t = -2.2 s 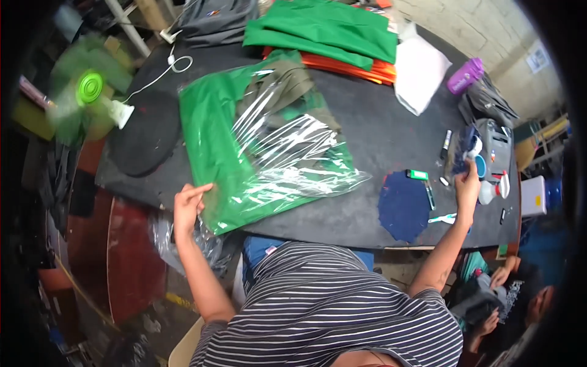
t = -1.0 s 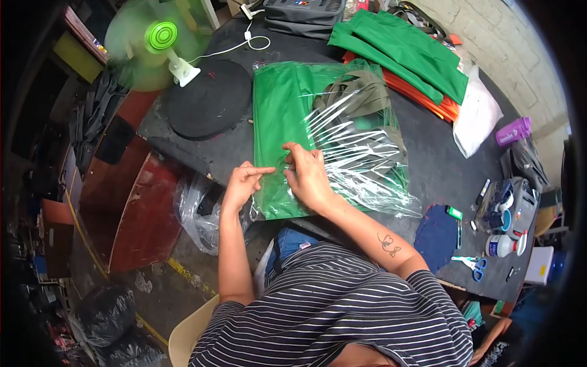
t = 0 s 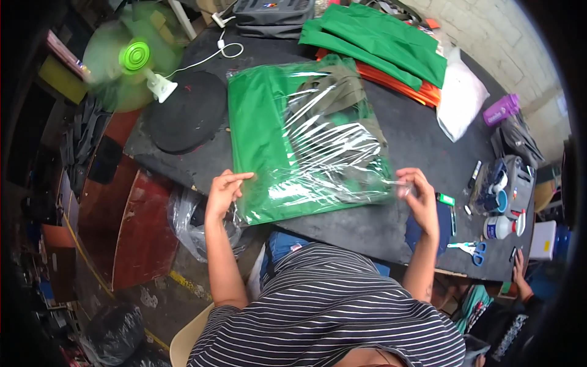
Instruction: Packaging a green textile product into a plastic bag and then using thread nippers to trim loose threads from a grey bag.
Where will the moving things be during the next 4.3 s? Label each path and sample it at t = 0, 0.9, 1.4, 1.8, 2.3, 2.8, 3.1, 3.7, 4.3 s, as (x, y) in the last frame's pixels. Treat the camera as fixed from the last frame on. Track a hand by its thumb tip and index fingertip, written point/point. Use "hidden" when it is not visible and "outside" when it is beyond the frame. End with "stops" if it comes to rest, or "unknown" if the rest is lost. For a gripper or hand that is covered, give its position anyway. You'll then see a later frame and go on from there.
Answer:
clear plastic bag of green fabric and olive straps: (305, 142) (310, 138) (309, 140) (311, 140) (314, 140) (316, 140) (314, 140) stops
left hand: (240, 183)/(250, 172) (355, 183)/(352, 150) (351, 178)/(350, 147) unknown
right hand: (397, 196)/(400, 178) (389, 151)/(390, 162) (504, 199)/(506, 203) (498, 188)/(498, 188) (505, 199)/(512, 195) (490, 232)/(499, 229) (400, 186)/(419, 153) (366, 150)/(383, 126) (365, 148)/(370, 129)

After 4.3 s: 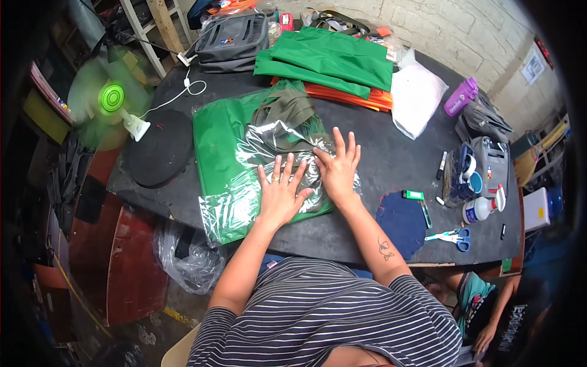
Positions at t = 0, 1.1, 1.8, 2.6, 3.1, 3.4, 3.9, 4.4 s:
right hand: (319, 162)/(321, 142) (471, 173)/(474, 168) (474, 192)/(476, 190) (277, 192)/(278, 158) (277, 193)/(271, 179) (276, 195)/(271, 167) (276, 193)/(270, 162) (302, 216)/(297, 190)

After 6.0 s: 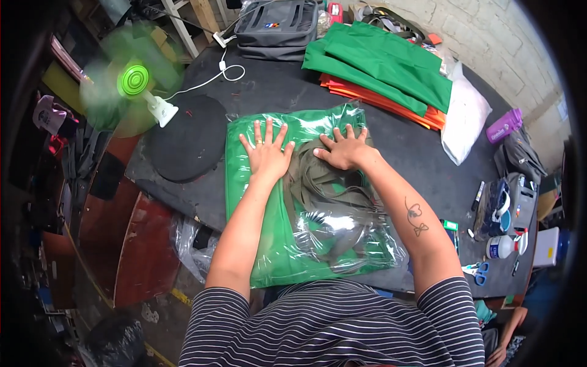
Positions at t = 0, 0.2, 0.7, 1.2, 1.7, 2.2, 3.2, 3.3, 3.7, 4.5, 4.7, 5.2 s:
clear plastic bag of green fabric and olive straps: (305, 195) (304, 194) (316, 201) (322, 200) (313, 189) (307, 183) (306, 182) (306, 182) (319, 189) (351, 206) (350, 216) (334, 222)
green thread nippers: (456, 242) (456, 242) (456, 242) (463, 240) (469, 239) (388, 106) (376, 106) (377, 107) (379, 106) (403, 154) stops
left hand: (290, 144)/(283, 125) (289, 143)/(282, 123) (293, 124)/(282, 113) (312, 124)/(298, 110) (321, 133)/(306, 118) (331, 137)/(315, 120) unknown
right hand: (314, 150)/(323, 135) (314, 156)/(322, 133) (350, 125)/(344, 120) (453, 232)/(458, 225) (465, 245)/(469, 243) (390, 116)/(390, 104) (378, 103)/(384, 112) (376, 100)/(381, 108) (377, 102)/(384, 111) (357, 196)/(369, 194) (355, 194)/(360, 194) (352, 192)/(345, 181)

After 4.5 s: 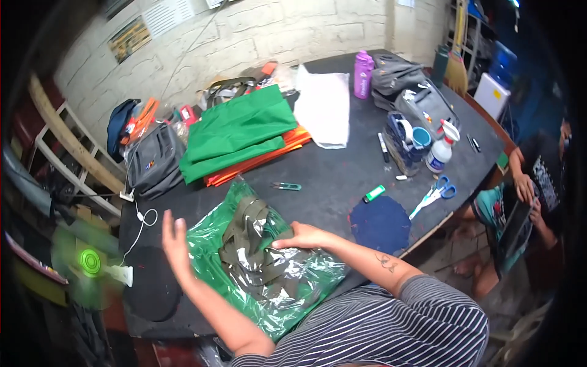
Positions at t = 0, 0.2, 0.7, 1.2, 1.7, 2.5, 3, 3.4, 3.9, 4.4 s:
clear plastic bag of green fabric and olive straps: (259, 260) (257, 268) (259, 277) (335, 220) (484, 153) (485, 90) (496, 107) (497, 119) (509, 113) hidden
left hand: (179, 220)/(169, 212) (174, 282)/(164, 278) (197, 302)/(196, 298) (211, 280)/(198, 269) (470, 146)/(437, 90) (440, 167)/(437, 157) (454, 223)/(459, 214) (457, 223)/(458, 217) (462, 218)/(467, 211) (415, 210)/(420, 202)
right hand: (276, 245)/(293, 232) (272, 245)/(285, 239) (268, 246)/(263, 241) (341, 235)/(317, 214) (444, 204)/(428, 186) (519, 118)/(514, 113) (507, 112)/(505, 111) (496, 126)/(508, 129) (486, 149)/(490, 146) (474, 159)/(475, 155)

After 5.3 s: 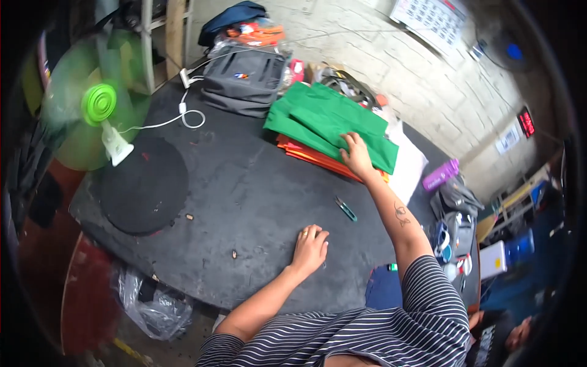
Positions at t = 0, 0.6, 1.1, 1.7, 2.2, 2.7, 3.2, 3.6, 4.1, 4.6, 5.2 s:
loose folded green fabric: (330, 124) (323, 120) (337, 114) (336, 120) stops
grey bag with flag patch: (460, 196) (460, 196) (460, 196) (460, 196) (460, 196) (454, 196) (465, 190) (453, 152) (420, 193) stops
grey bag with flag patch: (460, 239) (460, 239) (460, 239) (460, 239) (460, 239) (460, 239) (460, 239) (460, 239) (460, 236) (505, 183) (425, 183)
left hand: (325, 243)/(326, 233) (327, 245)/(327, 238) (325, 246)/(326, 239) (322, 246)/(325, 239) (312, 241)/(316, 235) (306, 243)/(310, 240) stops
right hand: (341, 152)/(343, 136) (326, 131)/(328, 118) (354, 146)/(339, 127) (332, 155)/(335, 128) (442, 197)/(448, 187) (464, 199)/(468, 220) (479, 195)/(485, 194) (466, 169)/(472, 166) (445, 227)/(456, 226) (501, 202)/(507, 198) (429, 178)/(433, 167)

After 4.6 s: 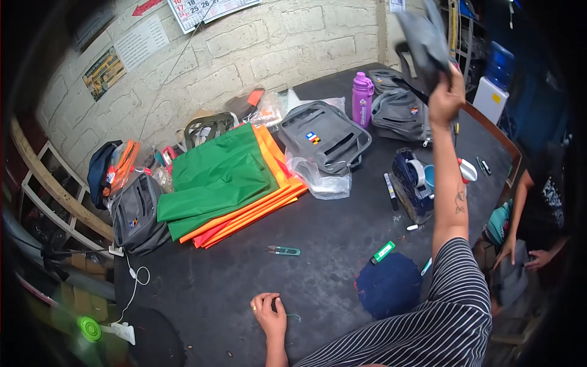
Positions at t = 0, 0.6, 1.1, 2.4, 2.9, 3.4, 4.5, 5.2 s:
grey bag with flag patch: (424, 46) (338, 146) stops
grey bag with flag patch: (400, 112) (400, 112) (405, 111) (305, 125) stops
grey bag with flag patch and white zips: (512, 273) (512, 273) (512, 273) (512, 273) (413, 111) (412, 67) (281, 122) (281, 122)
grey bag with flag patch: hidden hidden hidden (412, 124) (412, 124) (412, 124) (439, 113) (445, 101)
right hand: (443, 73)/(444, 61) (342, 131)/(337, 115) (409, 126)/(420, 127) (352, 105)/(358, 99) (415, 155)/(412, 125) (433, 50)/(434, 45) (422, 128)/(421, 112) (448, 69)/(456, 68)

